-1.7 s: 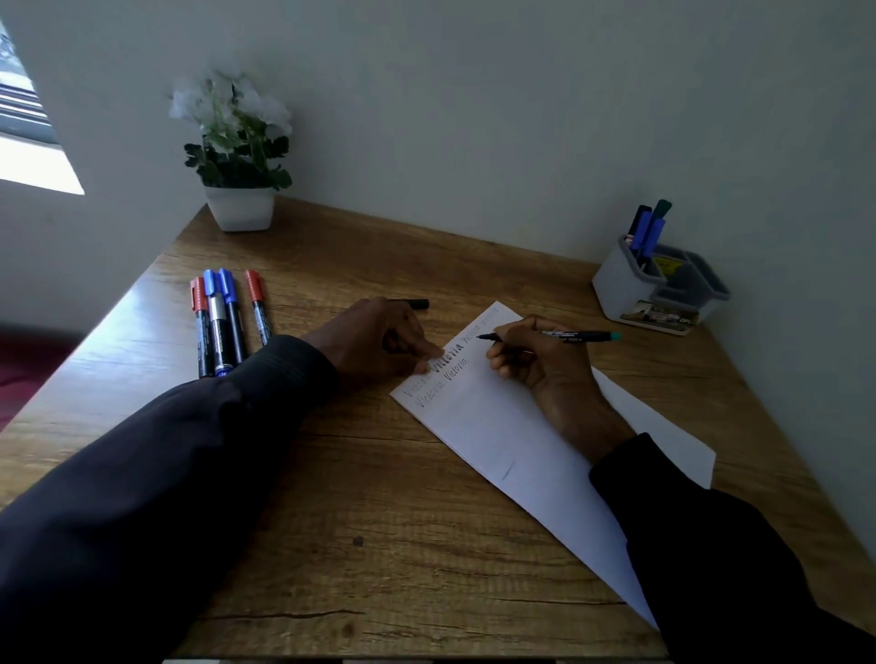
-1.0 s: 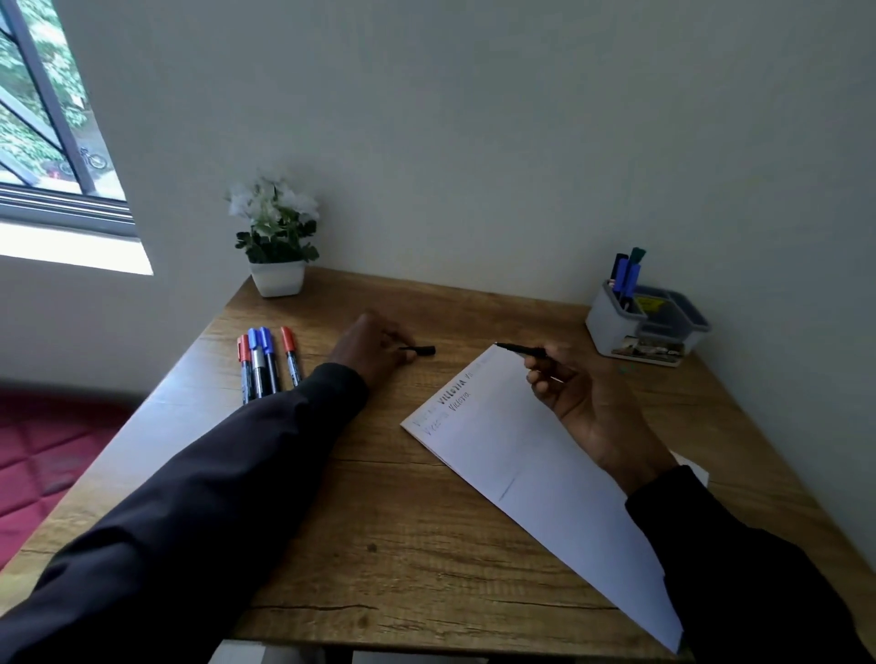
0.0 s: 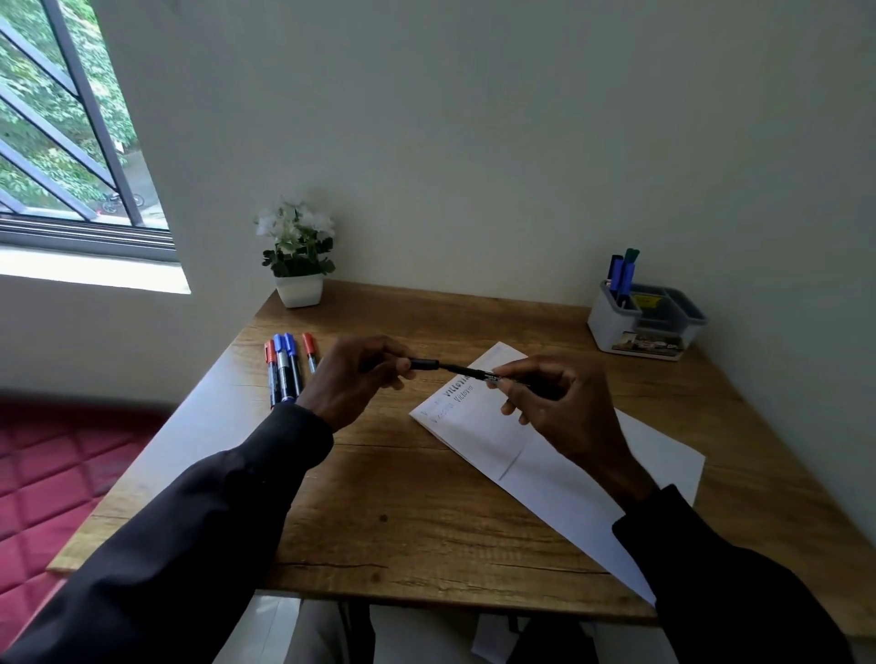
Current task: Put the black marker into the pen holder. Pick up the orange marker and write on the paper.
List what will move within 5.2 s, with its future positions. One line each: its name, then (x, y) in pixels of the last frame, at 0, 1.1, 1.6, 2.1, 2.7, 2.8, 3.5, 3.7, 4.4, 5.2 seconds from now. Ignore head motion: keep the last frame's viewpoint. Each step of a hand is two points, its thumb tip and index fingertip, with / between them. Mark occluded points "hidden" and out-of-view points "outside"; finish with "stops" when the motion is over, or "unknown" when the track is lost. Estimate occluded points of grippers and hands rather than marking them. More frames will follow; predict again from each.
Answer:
black marker: (490, 378) (533, 336) (661, 258) (623, 287) (619, 285) stops
black marker cap: (423, 364) (516, 299) (686, 226) (632, 261) (624, 262) (623, 262) (615, 262) stops
orange marker: (313, 361) (313, 361) (313, 361) (313, 361) (313, 361) (313, 361) (313, 361) (313, 361) (384, 350) (508, 326)
orange marker cap: (308, 344) (308, 344) (308, 344) (308, 344) (308, 344) (308, 344) (308, 344) (308, 344) (353, 332) (458, 333)
left hand: (402, 367)/(411, 361) (500, 294)/(501, 314) (485, 288)/(493, 296) (477, 297)/(483, 298) (448, 303)/(455, 301) (437, 307)/(444, 305) (276, 351)/(283, 348) (260, 357)/(266, 353) (317, 347)/(322, 326) (446, 338)/(450, 343)
right hand: (501, 380)/(496, 369) (532, 337)/(533, 329) (656, 258)/(664, 264) (614, 293)/(628, 296) (613, 283)/(614, 289) (588, 290)/(590, 293) (383, 356)/(386, 353) (332, 364)/(339, 363) (389, 358)/(393, 358) (483, 314)/(461, 331)

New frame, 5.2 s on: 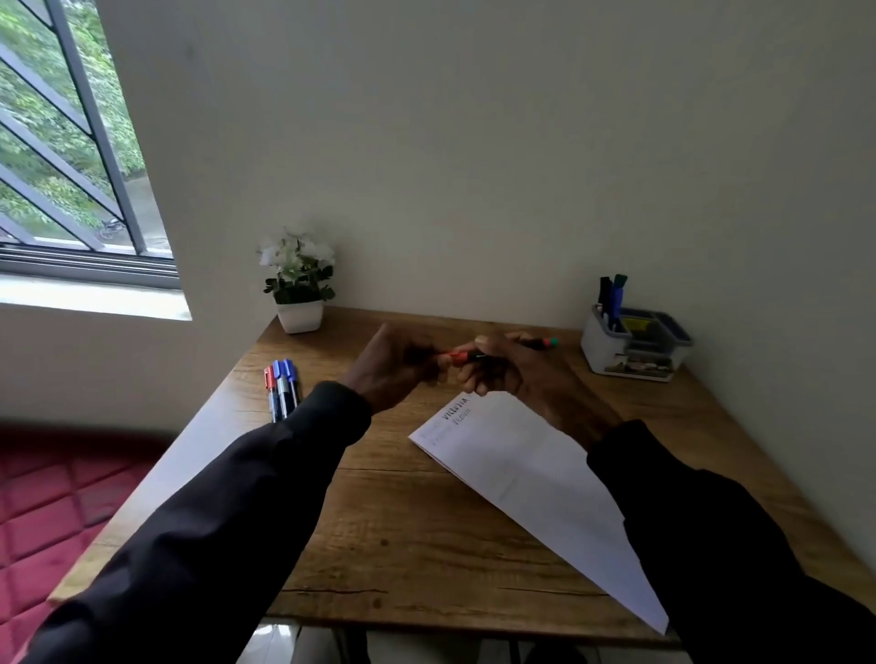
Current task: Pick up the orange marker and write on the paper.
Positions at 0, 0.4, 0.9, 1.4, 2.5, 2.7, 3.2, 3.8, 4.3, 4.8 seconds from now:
orange marker: (504, 350) (544, 337) (527, 377) (525, 383) (519, 388) (523, 386) (520, 387) (518, 381) stops
orange marker cap: (456, 357) (424, 365) (435, 375) stops
left hand: (444, 362)/(448, 367) (429, 364)/(429, 368) (445, 370)/(437, 366) (436, 386)/(443, 377) (448, 405)/(462, 391) stops
right hand: (479, 339)/(458, 356) (523, 330)/(494, 343) (492, 383)/(488, 389) (487, 386)/(488, 392) (482, 394)/(484, 398) (484, 394)/(487, 397) (484, 391)/(485, 395) (479, 397)/(482, 393) (482, 402)/(483, 396) (479, 394)/(481, 392)

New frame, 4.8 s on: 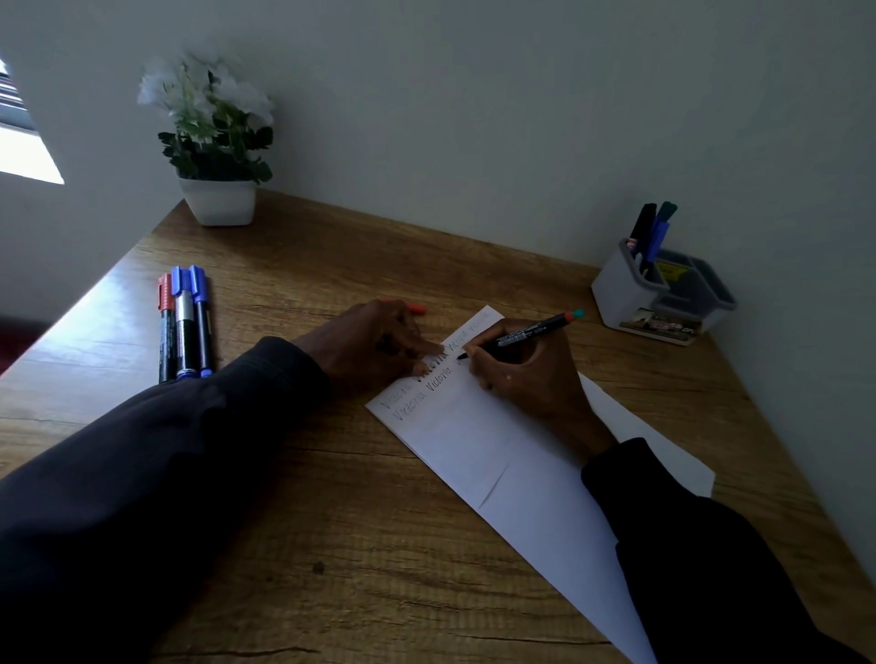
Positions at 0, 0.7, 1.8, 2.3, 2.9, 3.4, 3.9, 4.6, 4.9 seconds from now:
orange marker: (521, 335) (524, 333) (529, 329) (531, 327) stops
right hand: (467, 347)/(472, 347) (471, 342)/(476, 343) (475, 339)/(481, 344) (477, 336)/(484, 340) (484, 336)/(486, 340) stops

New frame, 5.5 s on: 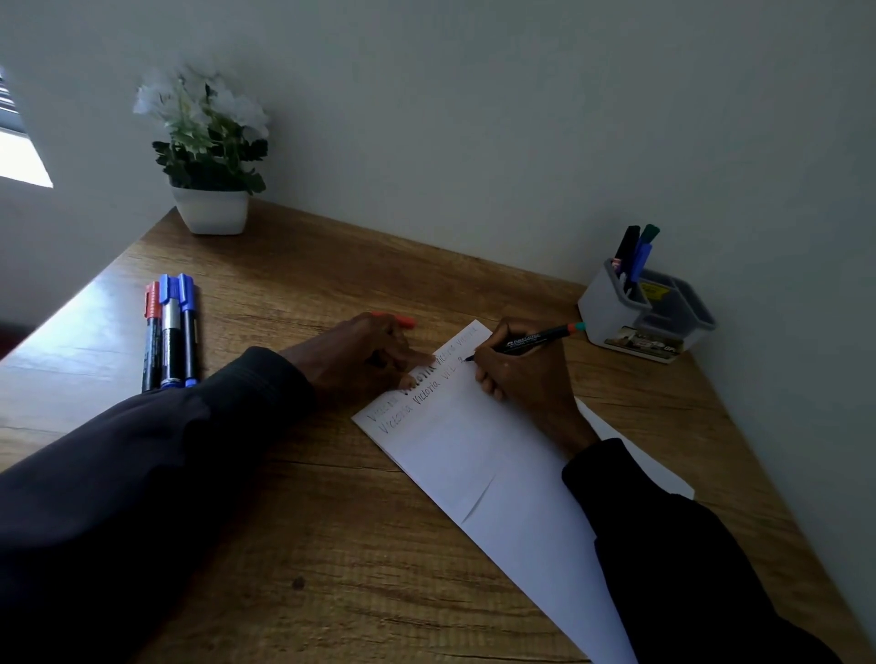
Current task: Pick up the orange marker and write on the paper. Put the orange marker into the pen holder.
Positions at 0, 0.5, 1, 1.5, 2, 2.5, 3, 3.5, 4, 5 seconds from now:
orange marker: (526, 342) (549, 326) (541, 330) (527, 374) (502, 385) (507, 369) (682, 266) (652, 267) (639, 284) (641, 281)
orange marker cap: (401, 320) (401, 323) (393, 327) (395, 339) (411, 364) (461, 347) (719, 230) (668, 240) (649, 260) (649, 259)
left hand: (410, 372)/(433, 351) (402, 357)/(424, 345) (389, 326)/(388, 318) (364, 339)/(374, 340) (376, 362)/(387, 359) (432, 335)/(436, 344) (483, 277)/(489, 291) (456, 286)/(470, 277) (429, 285)/(442, 273) (153, 305)/(170, 301)
right hand: (475, 345)/(483, 357) (501, 324)/(500, 327) (519, 321)/(503, 321) (523, 368)/(501, 350) (501, 390)/(493, 372) (501, 370)/(500, 363) (666, 275)/(663, 285) (636, 280)/(648, 285) (634, 284)/(648, 282) (339, 319)/(343, 318)

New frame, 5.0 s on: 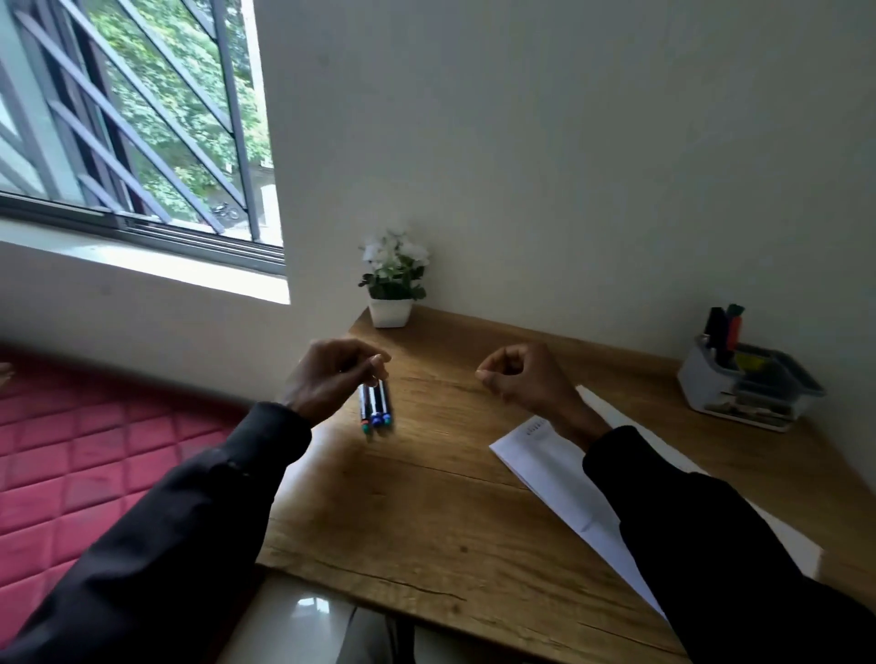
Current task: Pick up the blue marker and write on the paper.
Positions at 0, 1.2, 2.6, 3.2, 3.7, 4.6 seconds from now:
blue marker: (385, 392) (457, 381) (659, 374) (630, 397) stops
blue marker cap: hidden (425, 366) (542, 388) (547, 408) stops
left hand: (381, 362)/(388, 361) (393, 379)/(398, 352) (541, 387)/(543, 388) (545, 394)/(553, 394) (542, 396)/(558, 393) (542, 400)/(561, 395)
right hand: (480, 376)/(483, 375) (463, 382)/(455, 377) (610, 376)/(604, 382) (588, 398)/(592, 403) stops

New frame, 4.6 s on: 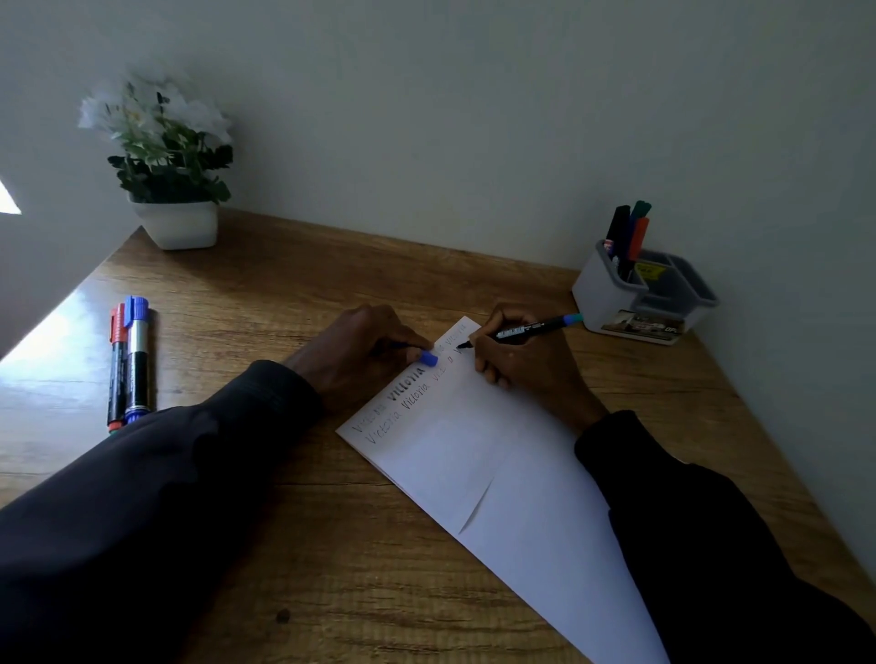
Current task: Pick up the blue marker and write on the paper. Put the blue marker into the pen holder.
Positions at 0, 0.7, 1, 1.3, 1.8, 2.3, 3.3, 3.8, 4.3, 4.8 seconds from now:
blue marker: (521, 331) (523, 330) (525, 331) (524, 329) (526, 328) (529, 326) (532, 322) (534, 322) (549, 308) (547, 358)
blue marker cap: (424, 357) (424, 359) (424, 359) (423, 360) (423, 360) (423, 360) (423, 359) (424, 360) (423, 359) (409, 332)
left hand: (413, 346)/(439, 336) (414, 347)/(438, 337) (413, 347)/(438, 336) (412, 349)/(438, 337) (412, 349)/(438, 336) (412, 350)/(438, 336) (416, 350)/(437, 334) (416, 349)/(438, 333) (419, 351)/(440, 340) (392, 338)/(406, 322)
right hand: (474, 335)/(481, 343) (475, 332)/(482, 340) (477, 334)/(487, 342) (477, 332)/(484, 342) (478, 332)/(486, 341) (484, 331)/(489, 340) (486, 327)/(490, 335) (485, 325)/(493, 335) (503, 308)/(498, 310) (522, 355)/(499, 342)

